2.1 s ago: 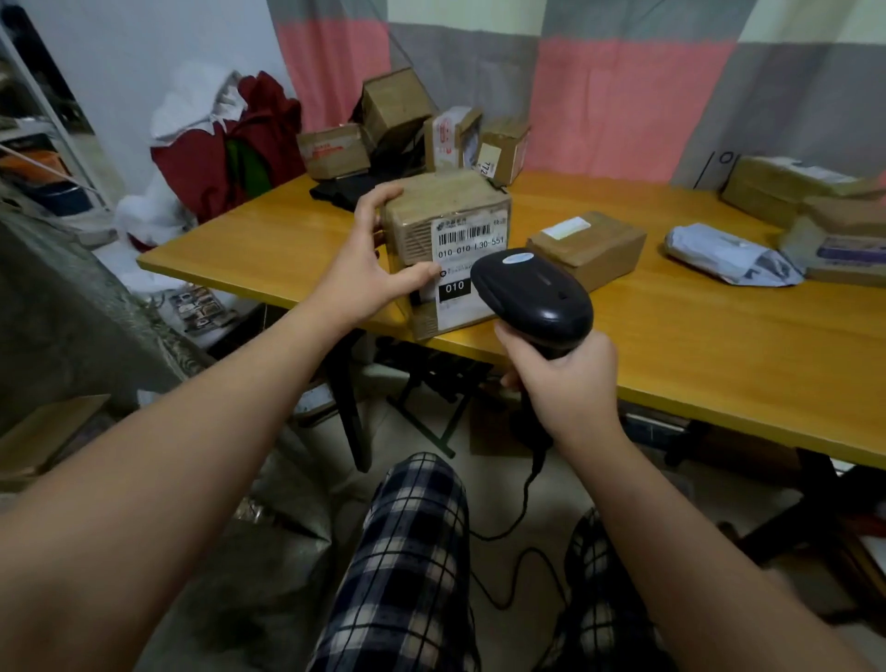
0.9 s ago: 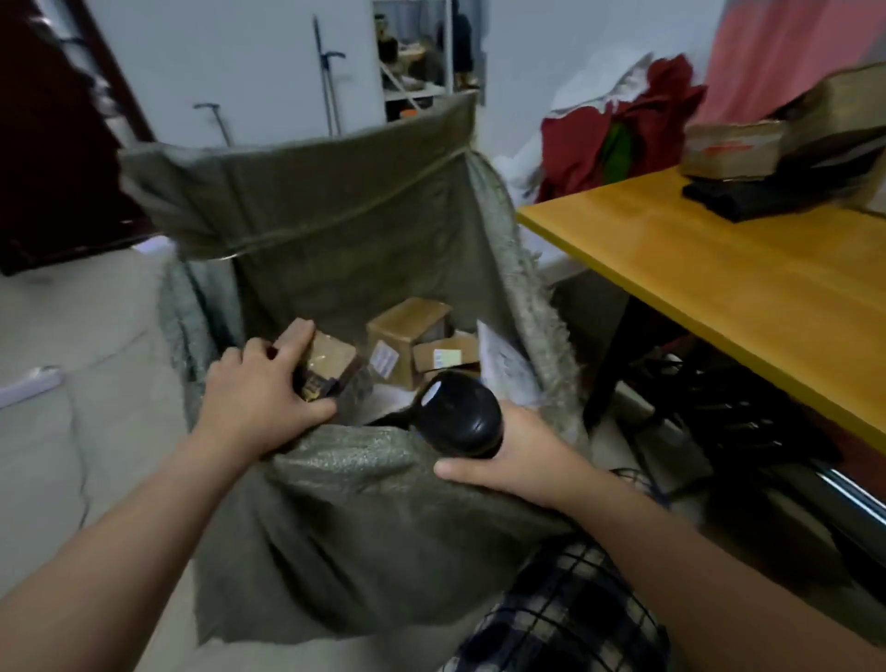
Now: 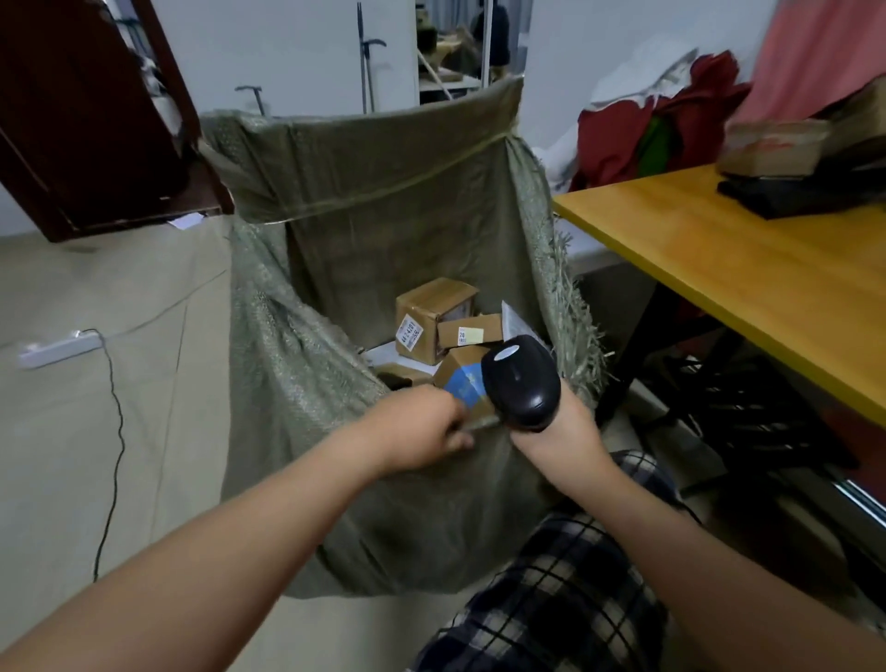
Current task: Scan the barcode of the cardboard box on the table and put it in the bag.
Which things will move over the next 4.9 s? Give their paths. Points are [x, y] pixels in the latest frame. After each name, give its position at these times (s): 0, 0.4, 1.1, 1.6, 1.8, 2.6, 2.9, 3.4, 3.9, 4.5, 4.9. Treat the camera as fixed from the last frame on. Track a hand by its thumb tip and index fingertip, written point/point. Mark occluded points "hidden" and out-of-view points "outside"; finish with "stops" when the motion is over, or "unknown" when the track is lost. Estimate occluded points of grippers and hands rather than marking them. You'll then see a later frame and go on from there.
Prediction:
black barcode scanner: [522, 384] [567, 313] [574, 353] outside outside outside outside outside outside outside outside
large green woven sack: [401, 360] [392, 381] [390, 363] [717, 324] stops
left hand: [479, 442]/[452, 428] [384, 326]/[377, 327] [427, 376]/[420, 366] [792, 379]/[784, 351] outside outside outside outside outside outside outside
right hand: [504, 423]/[513, 373] [560, 359]/[569, 301] [540, 400]/[564, 347] outside outside outside outside outside outside outside outside

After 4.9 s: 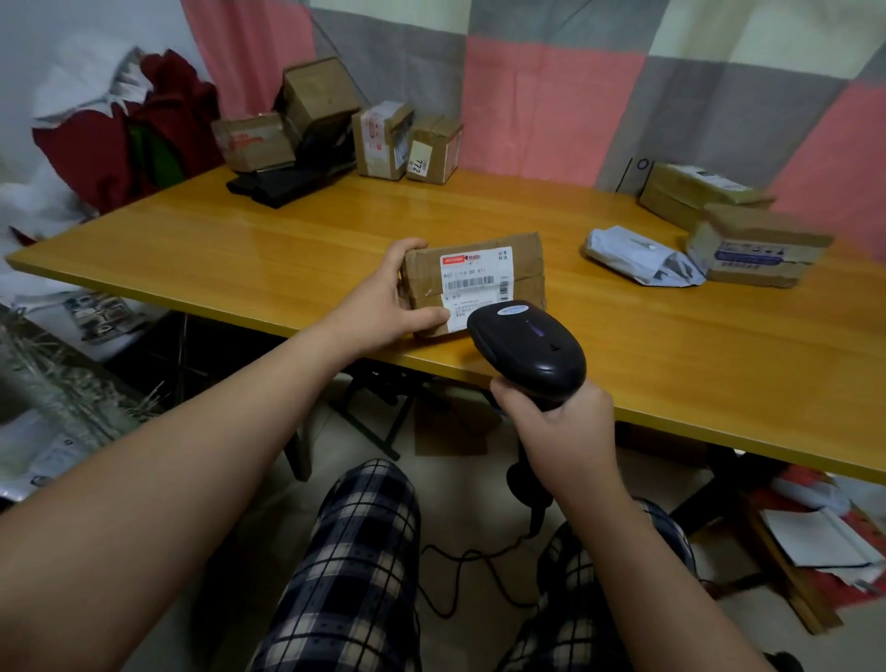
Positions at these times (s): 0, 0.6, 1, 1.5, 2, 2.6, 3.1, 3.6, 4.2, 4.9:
black barcode scanner: [530, 359] [84, 433] outside [75, 400] [565, 297] [868, 218] [749, 208] [605, 232] [584, 292] [544, 311]
oblong cardboard box with red-logo label: [473, 283] outside outside outside stops
crumpled gray mailer with 122 label: [642, 258] [642, 258] [642, 258] [642, 258] [642, 258] [671, 252] [624, 263] [517, 294] [472, 317] [450, 332]
cardboard box with purple-print tape marked 2-3-3: [757, 247] [757, 247] [757, 247] [757, 247] [757, 247] [757, 247] [718, 233] [599, 259] [610, 260] [610, 260]
left hand: [452, 314]/[432, 237] outside outside outside [448, 324]/[449, 274] [695, 266]/[681, 219] [650, 277]/[613, 253] [508, 322]/[506, 279] [504, 361]/[493, 327] [480, 297]/[453, 244]
right hand: [492, 384]/[508, 380] [67, 492]/[64, 438] outside [37, 445]/[70, 397] [524, 313]/[538, 313] [821, 196]/[826, 211] [735, 203]/[736, 203] [588, 239]/[589, 246] [546, 305]/[553, 306] [500, 349]/[521, 314]

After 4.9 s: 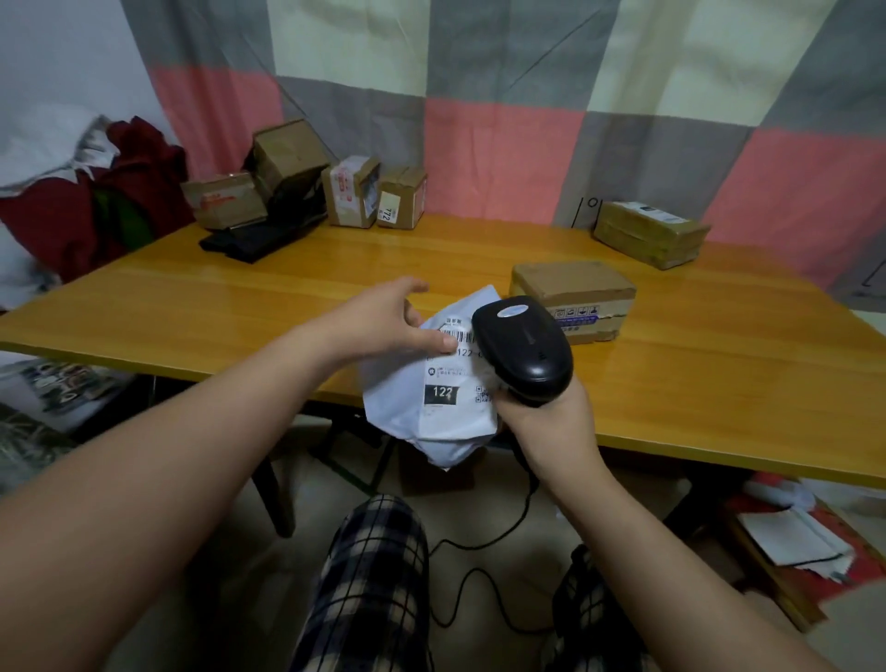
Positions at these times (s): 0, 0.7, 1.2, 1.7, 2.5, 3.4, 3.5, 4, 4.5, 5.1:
black barcode scanner: [523, 352] [520, 329] [479, 327] [469, 335] [9, 480] [135, 420] [193, 397] [611, 344] [664, 342] [608, 356]
crumpled gray mailer with 122 label: [436, 377] [421, 277] [395, 280] [375, 284] outside outside outside stops
cardboard box with purple-print tape marked 2-3-3: [576, 299] [576, 299] [576, 299] [576, 299] [576, 299] [576, 299] [576, 299] [576, 299] [581, 305] [518, 310]
left hand: [463, 343]/[431, 293] [405, 236]/[405, 237] [378, 237]/[373, 235] [358, 246]/[351, 247] outside outside [37, 402]/[20, 370] [500, 327]/[492, 296] [563, 325]/[555, 277] [511, 312]/[488, 276]
right hand: [487, 391]/[502, 355] [480, 345]/[494, 337] [445, 345]/[458, 338] [435, 359]/[444, 345] outside [99, 459]/[125, 408] [158, 434]/[176, 394] [571, 349]/[584, 340] [626, 339]/[636, 330] [569, 358]/[587, 347]

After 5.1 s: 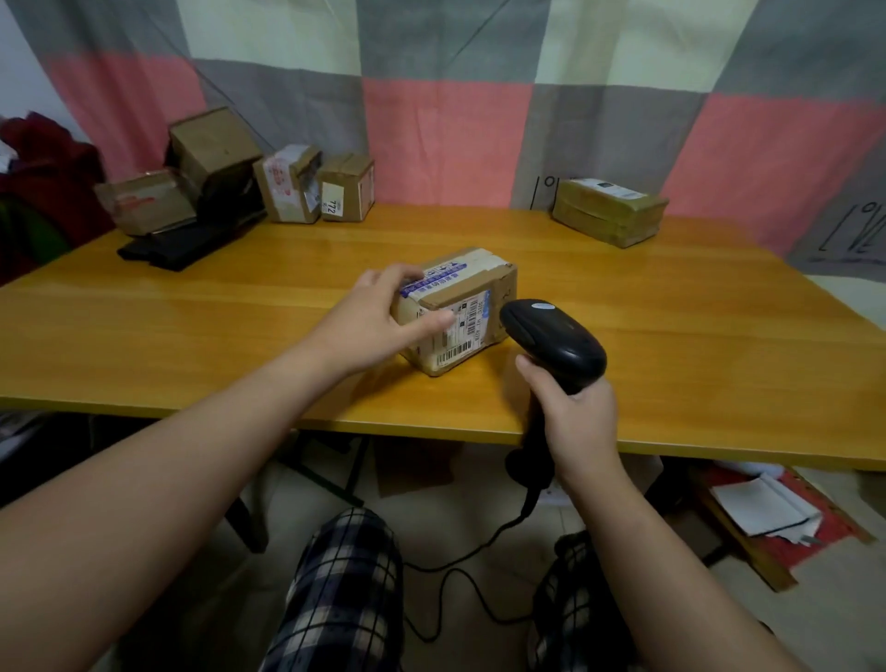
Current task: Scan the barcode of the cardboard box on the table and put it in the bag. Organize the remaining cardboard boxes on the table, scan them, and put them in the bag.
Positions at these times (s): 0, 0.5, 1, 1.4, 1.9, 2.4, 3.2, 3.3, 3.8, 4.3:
black barcode scanner: [555, 353] [530, 361] [451, 371] [441, 373] [47, 502] outside [118, 368] [201, 306] [377, 308] [390, 333]
cardboard box with purple-print tape marked 2-3-3: [455, 309] [414, 287] [363, 296] [359, 296] outside outside hidden hidden hidden hidden
left hand: [450, 312]/[427, 271] [405, 324]/[354, 293] [377, 343]/[331, 324] [370, 343]/[323, 321] outside outside outside [44, 373]/[39, 346] [256, 304]/[245, 288] [189, 220]/[139, 176]
right hand: [515, 358]/[532, 345] [493, 372]/[508, 359] [412, 392]/[428, 377] [397, 400]/[411, 374] outside outside [73, 410]/[76, 396] [159, 329]/[172, 311] [343, 287]/[409, 269] [247, 211]/[271, 176]

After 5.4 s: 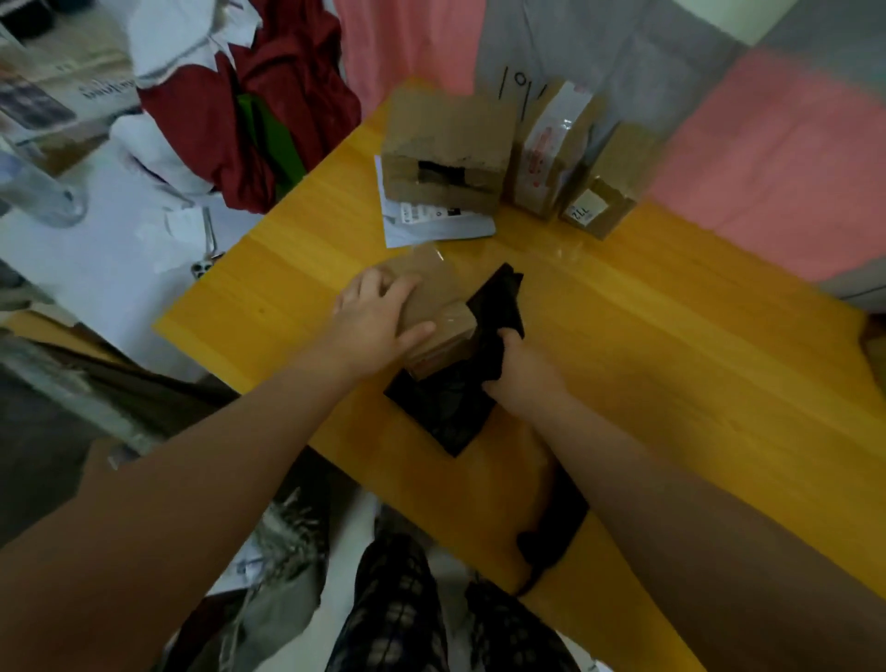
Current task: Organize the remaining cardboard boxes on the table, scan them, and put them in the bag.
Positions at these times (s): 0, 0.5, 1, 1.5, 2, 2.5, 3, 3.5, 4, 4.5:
box wrapped in yellow-green tape: [876, 353] [876, 353] [876, 353] [876, 353] [876, 353] [876, 353] outside outside [793, 312] [749, 448]
small cardboard box with red-print tape and 15H label: [426, 308] [454, 381] stops
black plastic mailer: [460, 377] [505, 467] stops
large cardboard box with black tape: [447, 148] [447, 148] [443, 145] [482, 163] [626, 290] [649, 362] stops
narrow cardboard box with white and red tape: [552, 145] [552, 145] [549, 146] [577, 172] [729, 325] [754, 436] stops
small cardboard box with 772 sticker: [612, 182] [612, 182] [633, 162] [648, 195] [802, 374] [813, 508] [822, 508] stops
flat gray mailer: [432, 219] [432, 219] [432, 219] [460, 244] [555, 356] [550, 296] stops
left hand: [430, 320]/[416, 276] [468, 296]/[444, 254] [455, 122]/[393, 96] [470, 156]/[444, 137] [615, 284]/[588, 243] [852, 372]/[816, 280] outside outside [821, 346]/[824, 248] [657, 518]/[617, 411]
right hand: [486, 379]/[500, 323] [539, 323]/[558, 269] [527, 106]/[594, 93] [558, 166]/[608, 145] [713, 327]/[781, 318] outside outside outside outside [721, 549]/[802, 463]

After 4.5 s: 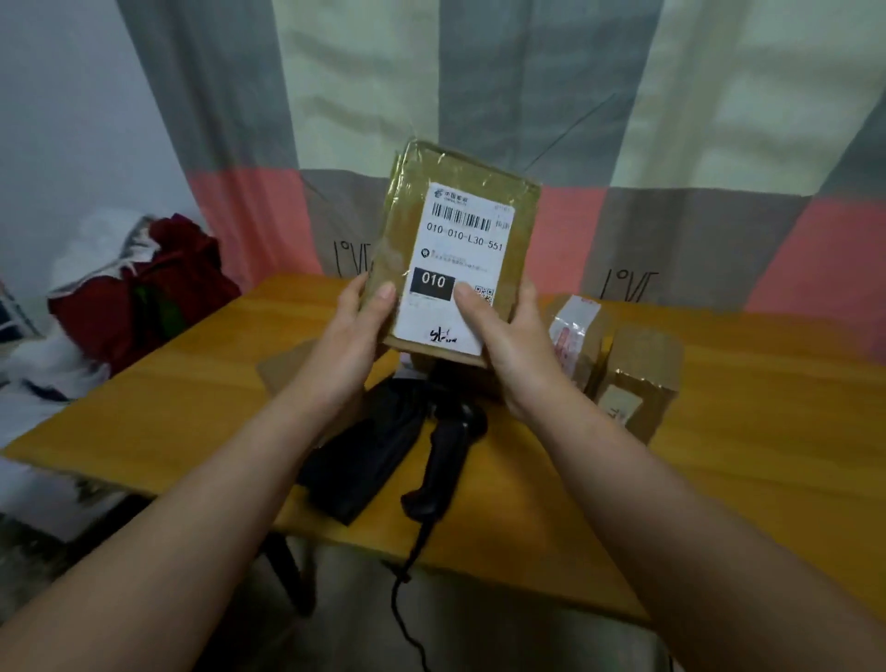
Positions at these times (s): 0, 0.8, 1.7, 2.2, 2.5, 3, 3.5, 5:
black barcode scanner: [450, 443] [458, 418] [413, 484] [340, 489] [78, 616] outside [256, 498] [352, 424]
box wrapped in yellow-green tape: [454, 254] [299, 448] [309, 473] [227, 502] outside outside outside outside
small cardboard box with red-print tape and 15H label: [293, 374] [293, 374] [293, 374] [293, 374] [293, 374] [293, 374] [293, 374] [227, 448]
left hand: [398, 282]/[380, 274] [271, 524]/[244, 490] [296, 544]/[265, 506] [220, 593]/[168, 542] outside outside [101, 601]/[101, 547] [190, 483]/[146, 463]
right hand: [450, 291]/[499, 262] [438, 459]/[464, 472] [376, 574]/[392, 590] [284, 608]/[288, 583] outside outside [195, 583]/[198, 569] [297, 461]/[315, 435]

